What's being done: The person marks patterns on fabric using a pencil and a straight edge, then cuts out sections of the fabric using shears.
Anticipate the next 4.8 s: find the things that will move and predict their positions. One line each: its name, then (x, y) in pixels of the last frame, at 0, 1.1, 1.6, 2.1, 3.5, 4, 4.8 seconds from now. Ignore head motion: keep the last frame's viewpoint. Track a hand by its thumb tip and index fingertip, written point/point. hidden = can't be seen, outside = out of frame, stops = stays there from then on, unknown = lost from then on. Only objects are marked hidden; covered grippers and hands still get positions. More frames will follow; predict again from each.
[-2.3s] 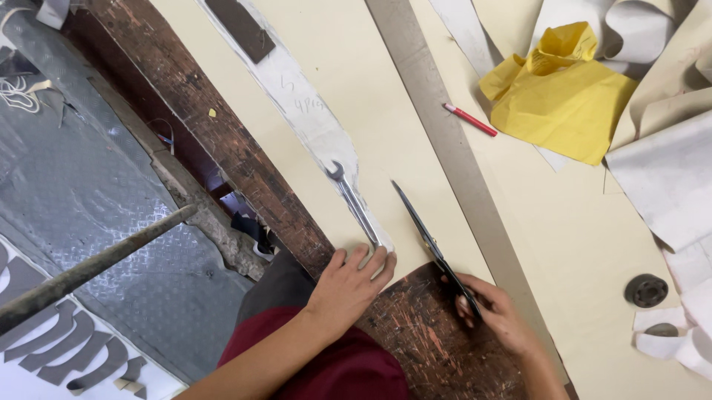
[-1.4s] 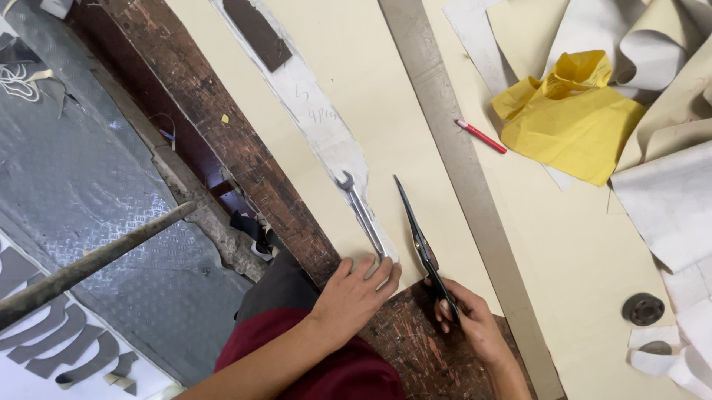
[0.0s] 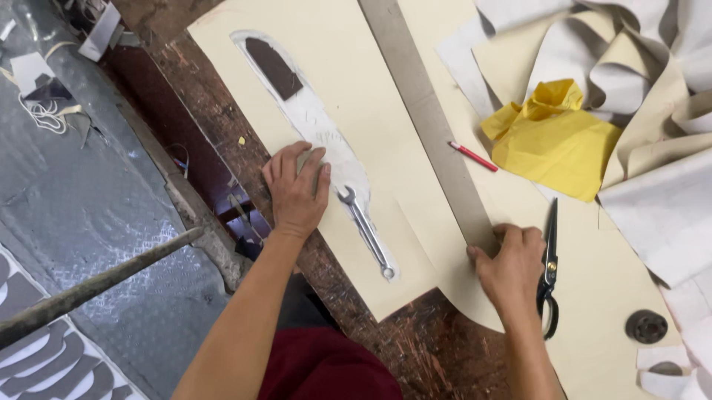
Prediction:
long metal straight edge: (445, 150) (378, 179) (362, 172) (362, 163) (350, 138) (334, 111) (350, 131)
red pencil: (475, 157) (475, 157) (475, 157) (475, 157) (324, 46) (291, 1) (386, 149)
left hand: (325, 168)/(322, 153) (308, 117)/(306, 93) (325, 117)/(317, 88) (328, 120)/(316, 83) (326, 111)/(303, 72) stops
right hand: (471, 251)/(498, 232) (437, 257)/(436, 232) (443, 237)/(453, 212) (399, 234)/(407, 201) (341, 68)/(336, 54) (314, 27)/(306, 11) (408, 165)/(390, 149)

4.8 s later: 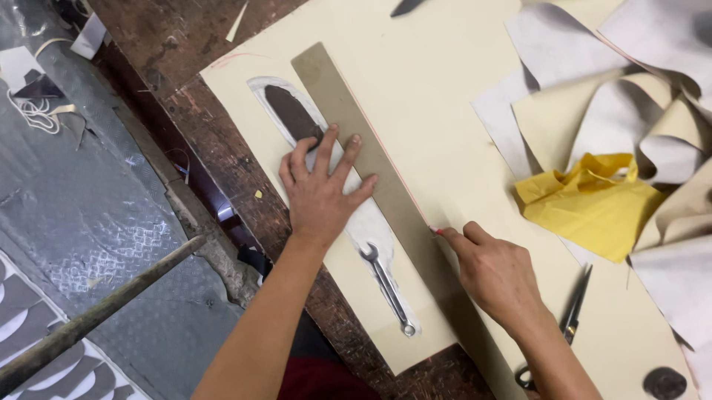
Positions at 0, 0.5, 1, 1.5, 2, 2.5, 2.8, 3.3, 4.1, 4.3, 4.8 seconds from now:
black shears with brass pivot: (571, 329) (571, 329) (571, 329) (571, 329) (583, 337) (568, 355) (515, 391) (485, 346) (458, 320) (456, 320) (446, 315)
long metal straight edge: (409, 222) (395, 211) (428, 235) (558, 214) (575, 216) stops
red pencil: (443, 233) (495, 272) (512, 320) (645, 296) (613, 330) stops
left hand: (372, 179)/(356, 140) (369, 179)/(355, 139) (330, 201)/(324, 178) (373, 303)/(378, 291) (425, 305)/(415, 267) (425, 313)/(422, 267) (426, 322)/(418, 263) stops
right hand: (465, 250)/(444, 228) (481, 302)/(484, 279) (512, 358)/(510, 350) (628, 334)/(642, 318) (547, 388)/(579, 377) outside/(552, 394) outside (520, 399)/(499, 384) (478, 377)/(462, 359) (474, 379)/(459, 359) (459, 379)/(450, 356)

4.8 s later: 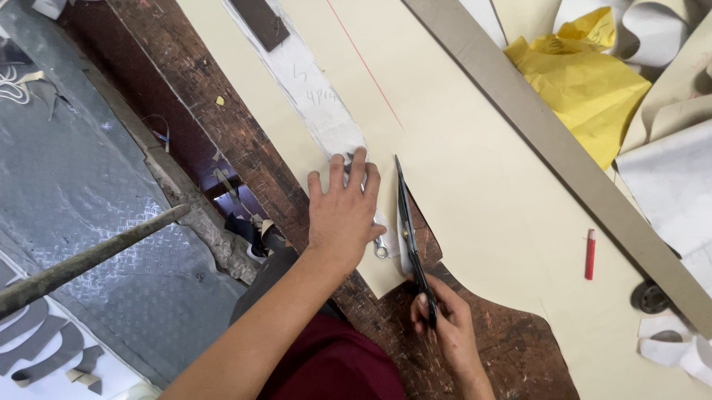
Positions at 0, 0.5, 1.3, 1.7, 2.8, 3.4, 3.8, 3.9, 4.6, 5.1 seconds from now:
black shears with brass pivot: (408, 238) (396, 234) (392, 221) (409, 210) (425, 148) (413, 116) (399, 90) (391, 75) (360, 28) (348, 16)
left hand: (379, 235)/(367, 168) (373, 236)/(368, 167) (362, 240)/(369, 170) (363, 241)/(370, 170) (358, 132)/(356, 111) (346, 133)/(354, 110) (344, 129)/(355, 103) (344, 132)/(355, 105) (340, 127)/(351, 103) (335, 112)/(344, 86)
right hand: (421, 295)/(413, 278) (394, 292)/(387, 275) (387, 279)/(382, 261) (415, 269)/(408, 255) (459, 212)/(448, 205) (447, 183)/(434, 178) (437, 156)/(425, 154) (433, 147)/(421, 144) (405, 105)/(393, 108) (395, 94)/(384, 98)

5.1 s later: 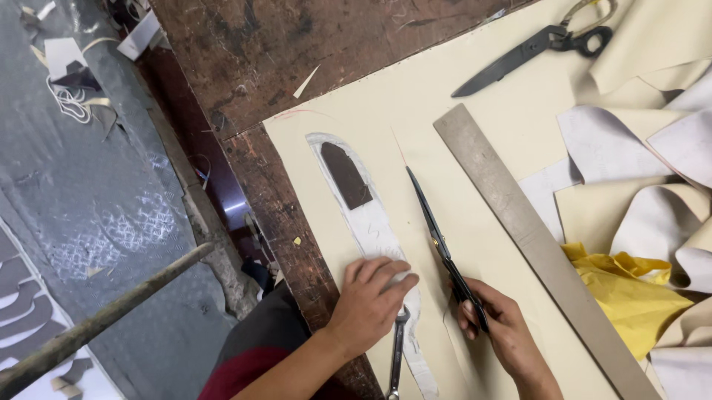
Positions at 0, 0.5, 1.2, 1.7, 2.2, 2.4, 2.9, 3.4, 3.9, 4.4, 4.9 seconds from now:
black shears with brass pivot: (442, 247) (438, 225) (436, 202) (442, 175) (452, 148) (452, 138) (452, 122) (432, 106) (414, 89) (397, 84) (374, 78)
left hand: (401, 295)/(415, 276) (378, 229)/(353, 157) (381, 227)/(357, 156) (383, 222)/(358, 151) (385, 218)/(360, 149) (386, 217)/(362, 148) (385, 211)/(362, 143) stops
right hand: (461, 299)/(447, 287) (466, 288)/(453, 276) (475, 264)/(463, 254) (497, 235)/(476, 222) (517, 191)/(499, 183) (513, 179)/(504, 171) (551, 148)/(510, 138) (520, 113)/(498, 110) (504, 84)/(478, 87) (481, 75)/(462, 79) (457, 67)/(439, 66)

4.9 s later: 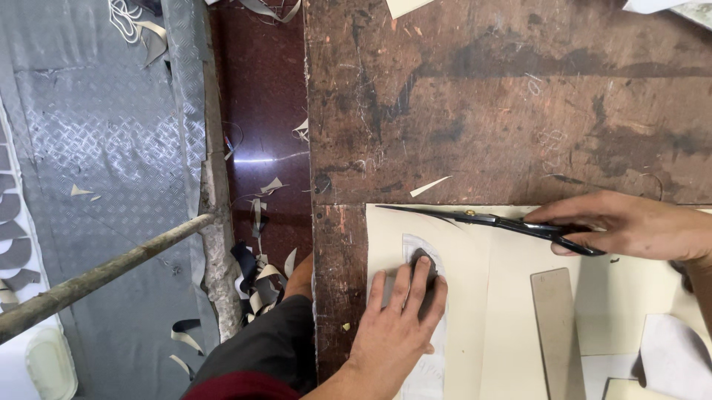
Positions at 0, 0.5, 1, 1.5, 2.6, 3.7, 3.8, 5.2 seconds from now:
black shears with brass pivot: (474, 218) (461, 212) (578, 248) outside outside stops
long metal straight edge: (558, 340) (558, 340) (558, 340) (558, 340) (558, 340) (558, 340) (558, 340) outside
left hand: (433, 356)/(439, 282) (436, 354)/(442, 282) (436, 364)/(448, 289) (363, 369)/(367, 336) outside/(401, 398) outside/(408, 393) outside (368, 322)/(367, 275)
right hand: (558, 244)/(534, 223) (548, 238)/(521, 216) (603, 320)/(576, 289) outside outside outside outside outside

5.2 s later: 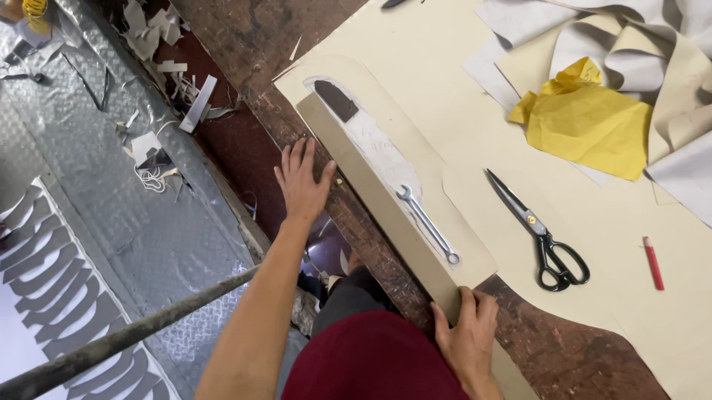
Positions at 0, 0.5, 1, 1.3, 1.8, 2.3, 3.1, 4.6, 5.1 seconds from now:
black shears with brass pivot: (534, 223) (534, 223) (534, 223) (534, 223) (534, 223) (534, 223) (534, 223) (529, 235) (528, 236)
long metal straight edge: (417, 253) (413, 255) (414, 259) (412, 260) (412, 255) (413, 257) (418, 260) (560, 147) (560, 147)
left hand: (333, 165)/(311, 140) (331, 157)/(316, 132) (330, 153)/(315, 129) (329, 153)/(315, 127) (329, 153)/(314, 128) (329, 153)/(314, 127) (329, 153)/(314, 128) (290, 259)/(284, 249) (255, 115)/(252, 102)
right hand: (433, 308)/(464, 288) (423, 302)/(449, 278) (446, 337)/(471, 315) (446, 336)/(469, 315) (447, 335)/(472, 311) (448, 334)/(471, 311) (451, 333)/(473, 309) (550, 281)/(565, 251) (560, 295)/(591, 272)

